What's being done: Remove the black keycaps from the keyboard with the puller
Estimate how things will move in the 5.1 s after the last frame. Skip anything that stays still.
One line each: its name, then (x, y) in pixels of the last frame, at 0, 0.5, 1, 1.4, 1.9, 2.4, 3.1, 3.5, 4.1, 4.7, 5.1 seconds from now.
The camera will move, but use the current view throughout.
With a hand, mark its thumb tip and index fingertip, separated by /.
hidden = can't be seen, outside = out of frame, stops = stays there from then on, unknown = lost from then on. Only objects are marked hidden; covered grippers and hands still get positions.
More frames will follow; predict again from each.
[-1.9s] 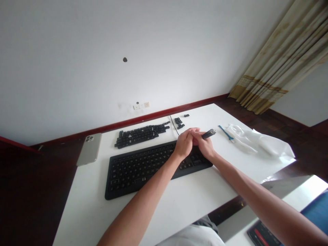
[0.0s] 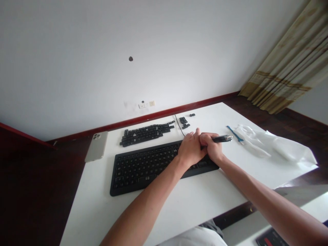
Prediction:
black keycap puller: (220, 139) (220, 147) (229, 135) (227, 131) (210, 133) (203, 135) (201, 137) (208, 128) (208, 121) (204, 109) (200, 112)
left hand: (207, 147)/(202, 132) (203, 144)/(203, 139) (204, 144)/(204, 139) (201, 142)/(202, 144) (188, 136)/(192, 129) (191, 137)/(190, 122) (190, 136)/(191, 127) (194, 139)/(198, 136) (194, 140)/(199, 140) stops
right hand: (201, 136)/(207, 146) (200, 139)/(206, 150) (213, 126)/(216, 138) (212, 126)/(216, 137) (199, 130)/(204, 137) (193, 137)/(194, 134) (193, 137)/(193, 135) (204, 131)/(206, 133) (207, 124)/(208, 125) (205, 113)/(205, 112) (199, 114)/(199, 113)

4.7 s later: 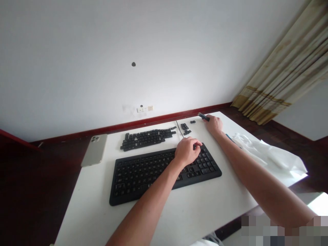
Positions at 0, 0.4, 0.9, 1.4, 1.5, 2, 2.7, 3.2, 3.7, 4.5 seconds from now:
black keycap puller: (204, 117) (201, 120) (199, 121) (213, 115) (222, 117) (224, 124) (216, 127) (220, 130) (217, 134) (221, 141)
left hand: (198, 147)/(203, 147) (199, 147)/(203, 148) (198, 147)/(202, 147) (195, 146)/(201, 147) (194, 147)/(201, 148) (207, 154)/(206, 150) (203, 152)/(206, 150) (198, 149)/(203, 146) (198, 149)/(202, 148) (206, 152)/(205, 145)
right hand: (205, 121)/(205, 120) (200, 122)/(200, 121) (198, 122)/(198, 121) (206, 116)/(206, 121) (209, 115)/(210, 123) (213, 121)/(212, 129) (204, 128)/(212, 135) (207, 130)/(216, 139) (204, 133)/(213, 143) (207, 135)/(212, 149)

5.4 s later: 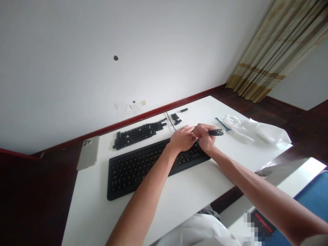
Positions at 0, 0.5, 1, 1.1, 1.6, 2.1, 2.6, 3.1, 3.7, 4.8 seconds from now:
black keycap puller: (215, 133) (202, 123) (191, 127) (191, 127) (197, 112) (193, 102) (190, 102) (221, 105) (216, 118) (205, 130)
left hand: (197, 136)/(198, 137) (184, 118)/(190, 118) (183, 120)/(189, 118) (183, 119)/(189, 118) (180, 117)/(182, 117) (182, 119)/(186, 118) (182, 119)/(186, 118) stops
right hand: (197, 124)/(203, 135) (193, 121)/(194, 124) (185, 128)/(183, 124) (185, 128)/(183, 124) (195, 117)/(195, 116) (191, 109)/(192, 108) (192, 108)/(189, 106) (206, 108)/(208, 113) (201, 118)/(209, 127) (192, 127)/(199, 137)

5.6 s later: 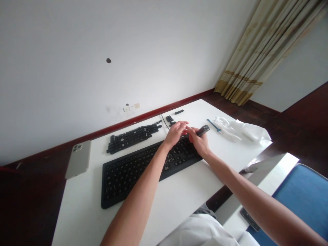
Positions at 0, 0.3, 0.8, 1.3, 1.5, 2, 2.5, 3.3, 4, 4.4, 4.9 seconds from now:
black keycap puller: (202, 131) (202, 132) (203, 132) (206, 134) (207, 136) (208, 135) (210, 139) (194, 139) (192, 112) (188, 112) (195, 106)
long black keycap: hidden hidden hidden hidden hidden hidden hidden (182, 128) hidden hidden (186, 113)
left hand: (187, 124)/(190, 124) (199, 125)/(201, 129) (190, 134)/(198, 130) (195, 145)/(194, 132) (196, 145)/(195, 133) (195, 144)/(197, 137) (195, 143)/(197, 137) (181, 126)/(187, 125) (175, 123)/(178, 122) stops
right hand: (188, 128)/(191, 138) (188, 130)/(189, 134) (188, 130)/(193, 139) (191, 130)/(195, 140) (191, 131)/(195, 141) (193, 131)/(197, 141) (194, 131)/(198, 142) (186, 133)/(186, 133) (190, 115)/(191, 115) (188, 114)/(189, 114) (189, 108)/(193, 112)

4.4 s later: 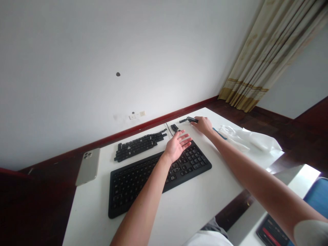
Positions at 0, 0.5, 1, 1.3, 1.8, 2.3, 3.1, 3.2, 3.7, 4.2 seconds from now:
black keycap puller: (193, 120) (200, 115) (224, 135) (224, 136) (222, 137) (215, 139) (222, 151) (224, 151) (228, 153) (214, 165)
left hand: (180, 131)/(185, 131) (180, 131)/(186, 132) (203, 150)/(203, 148) (214, 169)/(207, 159) (211, 168)/(206, 159) (210, 166)/(201, 154) (206, 160)/(204, 149) (206, 160)/(205, 150) (204, 157)/(204, 158) (205, 155)/(204, 156)
right hand: (192, 122)/(193, 122) (194, 117)/(198, 121) (211, 130)/(214, 141) (212, 131)/(214, 143) (210, 132)/(213, 144) (203, 138)/(209, 150) (206, 143)/(210, 156) (208, 143)/(212, 156) (213, 141)/(215, 152) (208, 163)/(208, 163)

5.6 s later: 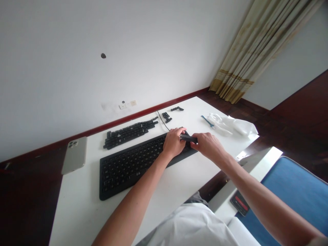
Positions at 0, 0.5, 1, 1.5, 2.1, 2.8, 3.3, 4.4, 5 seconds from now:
black keycap puller: (189, 139) (193, 136) (202, 131) (204, 128) (188, 106) (201, 130) stops
long black keycap: hidden hidden (195, 139) (194, 135) (187, 112) stops
left hand: (183, 137)/(187, 130) (184, 135)/(187, 133) (189, 137)/(189, 136) (189, 136)/(189, 139) (188, 136)/(189, 139) (188, 135)/(188, 139) (190, 137)/(190, 141) (185, 139)/(191, 141) (185, 140)/(192, 142)
right hand: (194, 144)/(194, 144) (194, 143)/(195, 143) (195, 138)/(195, 139) (195, 133)/(196, 134) (188, 111)/(188, 111) (203, 132)/(201, 129) (195, 144)/(192, 143) (197, 144)/(195, 148) (201, 144)/(197, 145)

